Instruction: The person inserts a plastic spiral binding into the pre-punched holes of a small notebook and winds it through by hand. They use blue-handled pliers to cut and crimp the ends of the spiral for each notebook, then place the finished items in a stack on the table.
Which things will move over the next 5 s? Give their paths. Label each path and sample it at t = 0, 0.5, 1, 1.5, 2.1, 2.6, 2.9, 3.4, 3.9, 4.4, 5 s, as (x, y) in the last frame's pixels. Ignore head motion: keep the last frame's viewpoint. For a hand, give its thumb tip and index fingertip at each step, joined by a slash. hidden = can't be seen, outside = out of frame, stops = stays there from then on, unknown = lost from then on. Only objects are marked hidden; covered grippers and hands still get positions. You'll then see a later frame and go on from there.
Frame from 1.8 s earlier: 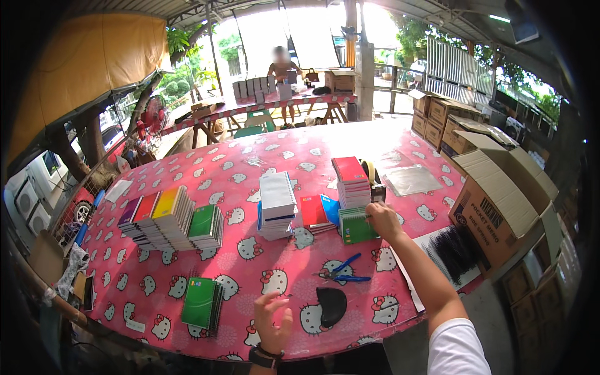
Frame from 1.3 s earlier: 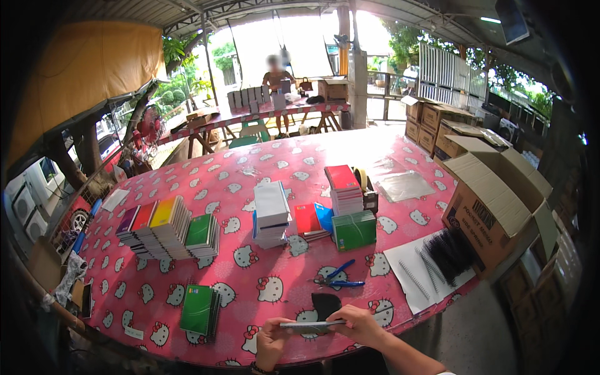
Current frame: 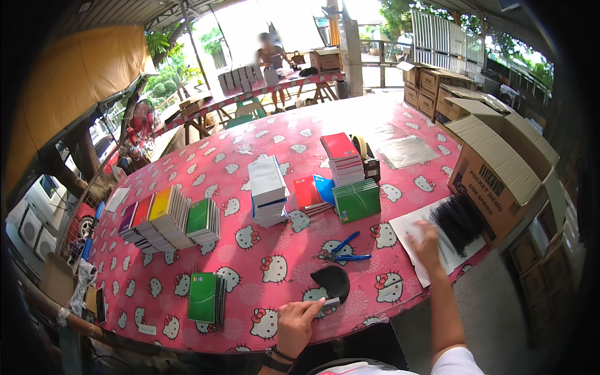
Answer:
green pocket notebook: (319, 306) (312, 301) (320, 302) (318, 303) (317, 303) (302, 311) (303, 309) (307, 310) (308, 312) (301, 314) (309, 312)
black spiral coil: hidden (433, 227) (351, 295) (357, 293) (357, 296) (359, 306) (363, 305) (356, 304) (351, 307) (340, 306) (335, 309)
black rubber pad: (333, 282) (333, 282) (333, 282) (333, 282) (333, 282) (333, 282) (330, 284) (347, 292) (343, 297) (328, 296) (315, 294)
left hand: (311, 314)/(322, 299) (309, 313)/(322, 300) (310, 312)/(321, 298) (309, 312)/(319, 301) (307, 311)/(317, 299) (339, 315)/(334, 308) (339, 310)/(336, 304) (325, 315)/(319, 309) (325, 316)/(310, 288) (306, 308)/(268, 291) (314, 315)/(295, 309)
right hand: (408, 237)/(415, 222) (434, 224)/(436, 216) (349, 301)/(339, 294) (354, 296)/(346, 289) (349, 301)/(338, 291) (343, 300)/(345, 298) (348, 302)/(329, 279) (364, 301)/(341, 293) (351, 299)/(334, 296) (348, 293)/(328, 295) (320, 305)/(318, 290)

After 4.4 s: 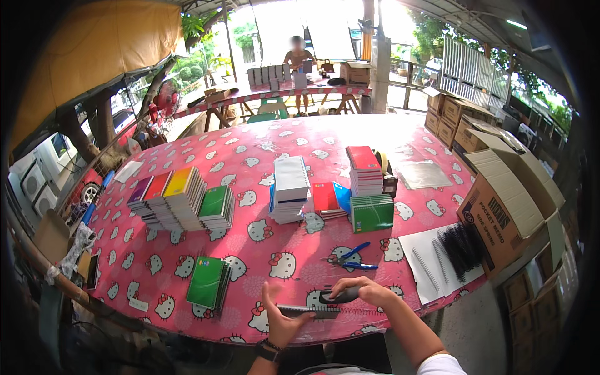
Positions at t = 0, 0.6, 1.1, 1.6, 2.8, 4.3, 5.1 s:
green pocket notebook: (307, 311) (314, 311) (314, 312) (313, 307) (315, 317) (194, 267) (204, 278)
black spiral coil: (341, 311) (335, 313) (328, 313) (312, 298) (312, 299) (199, 253) (217, 281)
black rubber pad: (340, 295) (323, 294) (328, 277) (331, 273) (331, 273) (329, 278) (322, 268)
left hand: (311, 307)/(277, 284) (316, 316)/(298, 307) (316, 316)/(299, 305) (298, 302)/(298, 295) (306, 305)/(304, 296) (156, 244)/(160, 241) (200, 286)/(192, 280)
right hand: (357, 296)/(335, 297) (324, 306)/(324, 292) (323, 292)/(327, 269) (315, 309)/(312, 297) (312, 307)/(310, 292) (338, 304)/(328, 276) (372, 211)/(372, 200)

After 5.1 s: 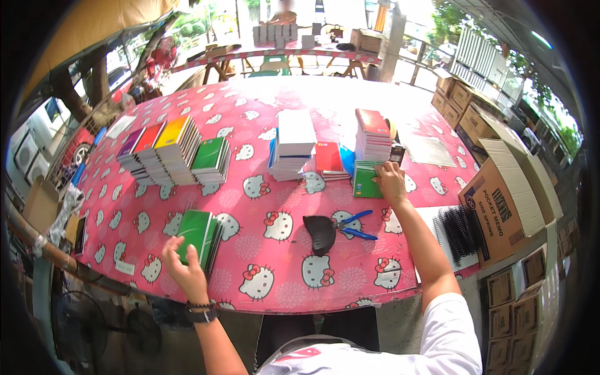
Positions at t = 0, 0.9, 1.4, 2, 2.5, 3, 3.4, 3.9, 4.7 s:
green pocket notebook: (369, 184) (328, 274) (326, 270) (320, 270) (314, 272) (306, 275) (306, 278) (305, 278) (311, 280)
black spiral coil: (424, 247) (424, 247) (419, 244) (357, 269) (357, 274) (356, 283) (357, 284) (349, 289) (352, 287)
black rubber pad: (320, 232) (320, 232) (320, 232) (320, 232) (320, 232) (319, 235) (309, 238) (345, 277) (351, 277)
left hand: (189, 247)/(180, 240) (320, 283)/(327, 266) (316, 277)/(331, 266) (312, 275)/(328, 266) (331, 280)/(332, 266) (343, 287)/(337, 277) (338, 286)/(333, 276) (320, 287)/(312, 279) (327, 287)/(328, 277)
right hand: (375, 179)/(377, 168) (329, 282)/(333, 272) (414, 237)/(415, 229) (351, 269)/(345, 264) (349, 279)/(342, 258) (331, 252)/(320, 217) (308, 254)/(303, 226) (350, 283)/(334, 274) (355, 289)/(343, 268)

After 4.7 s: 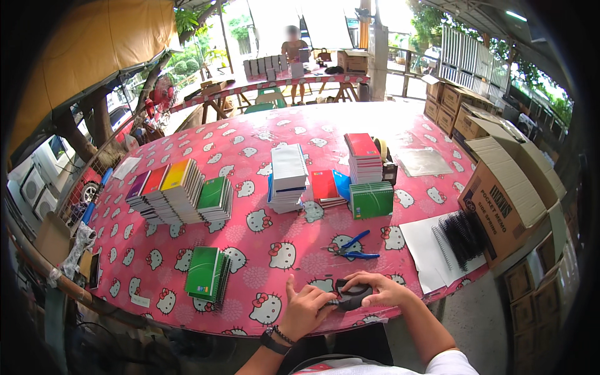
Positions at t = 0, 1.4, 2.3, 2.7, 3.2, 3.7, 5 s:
green pocket notebook: (317, 302) (327, 298) (327, 301) (325, 297) (325, 298) (324, 298) (329, 300)
black spiral coil: (356, 305) (363, 293) (361, 298) (355, 294) (354, 294) (353, 294) (363, 295)
black rubber pad: (352, 295) (363, 268) stops
left hand: (333, 307)/(332, 298) (336, 299)/(331, 291) (337, 304)/(335, 295) (333, 299)/(329, 291) (333, 299)/(329, 291) (332, 298)/(329, 292) (344, 297)/(339, 289)
right hand: (359, 306)/(346, 288) (359, 295)/(358, 287) (352, 306)/(351, 293) (341, 298)/(340, 290) (342, 298)/(338, 290) (342, 297)/(337, 290) outside

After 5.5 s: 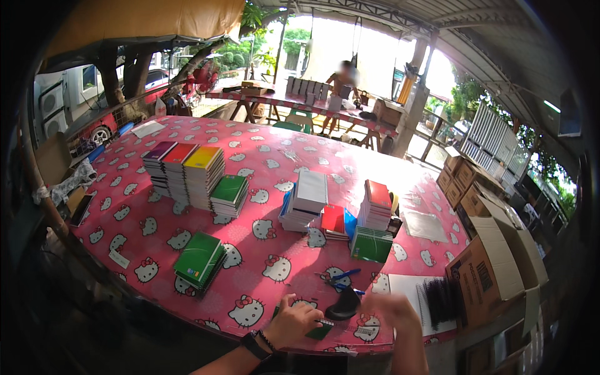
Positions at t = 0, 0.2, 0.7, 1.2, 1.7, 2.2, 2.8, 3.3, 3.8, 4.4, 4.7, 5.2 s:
green pocket notebook: (308, 325) (314, 324) (309, 319) (302, 318) (312, 316) (303, 314) (299, 314) (320, 312) (309, 314) (278, 305) (208, 262) (200, 258)
black spiral coil: (349, 328) (353, 329) (349, 333) (330, 331) (330, 325) (309, 316) (298, 313) (315, 295) (304, 304) (273, 292) (226, 273) (213, 267)
black rubber pad: (343, 305) (345, 307) (338, 311) (320, 325) (322, 313) (320, 314) (312, 313) (324, 303) stops
left hand: (324, 325)/(323, 317) (322, 327)/(322, 320) (307, 330)/(309, 320) (299, 330)/(300, 323) (303, 330)/(306, 301) (297, 326)/(285, 302) (300, 326)/(286, 309) (309, 304)/(305, 299) (312, 310)/(311, 302) (270, 297)/(255, 276) (200, 271)/(191, 256) (173, 257)/(180, 253)
right hand: (374, 331)/(367, 317) (344, 311)/(353, 287) (330, 333)/(333, 301) (319, 338)/(314, 322) (314, 332)/(315, 315) (314, 325)/(309, 314) (307, 323)/(306, 305) (310, 306)/(317, 294) (308, 308)/(320, 303) (269, 294)/(272, 287) (226, 241)/(227, 236) (216, 242)/(218, 242)

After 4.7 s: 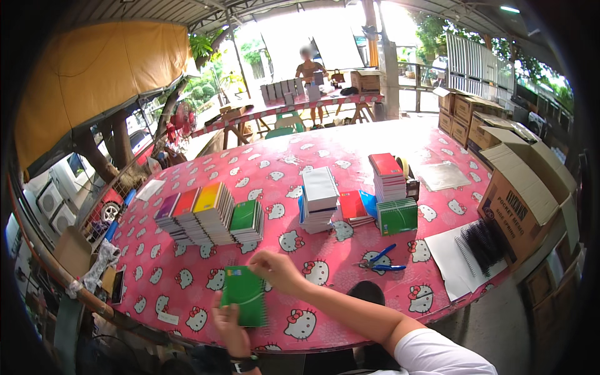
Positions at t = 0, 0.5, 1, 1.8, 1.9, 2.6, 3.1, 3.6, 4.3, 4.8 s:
green pocket notebook: (398, 219) (398, 219) (398, 219) (398, 219) (395, 220) (362, 318) (356, 311) (361, 306) stops
black spiral coil: (263, 299) (252, 296) (253, 293) stops
black spiral coil: (464, 257) (464, 257) (464, 257) (464, 257) (464, 257) (464, 257) (464, 257) (459, 255) (392, 295) (387, 301)
left hand: (241, 305)/(229, 293) (214, 300)/(219, 294) (213, 300)/(223, 299) (197, 301)/(195, 295) (200, 307)/(193, 301) (351, 317)/(354, 303) (340, 312)/(334, 303) (353, 313)/(365, 301) (357, 310)/(362, 302) (359, 310)/(362, 302)
right hand: (254, 269)/(254, 264) (248, 271)/(250, 270) (251, 268)/(250, 268) (398, 225)/(398, 219) (403, 220)/(403, 210) (374, 314)/(373, 303) (370, 303)/(369, 299) (444, 253)/(443, 252) (388, 295)/(382, 289) (385, 308)/(380, 299)

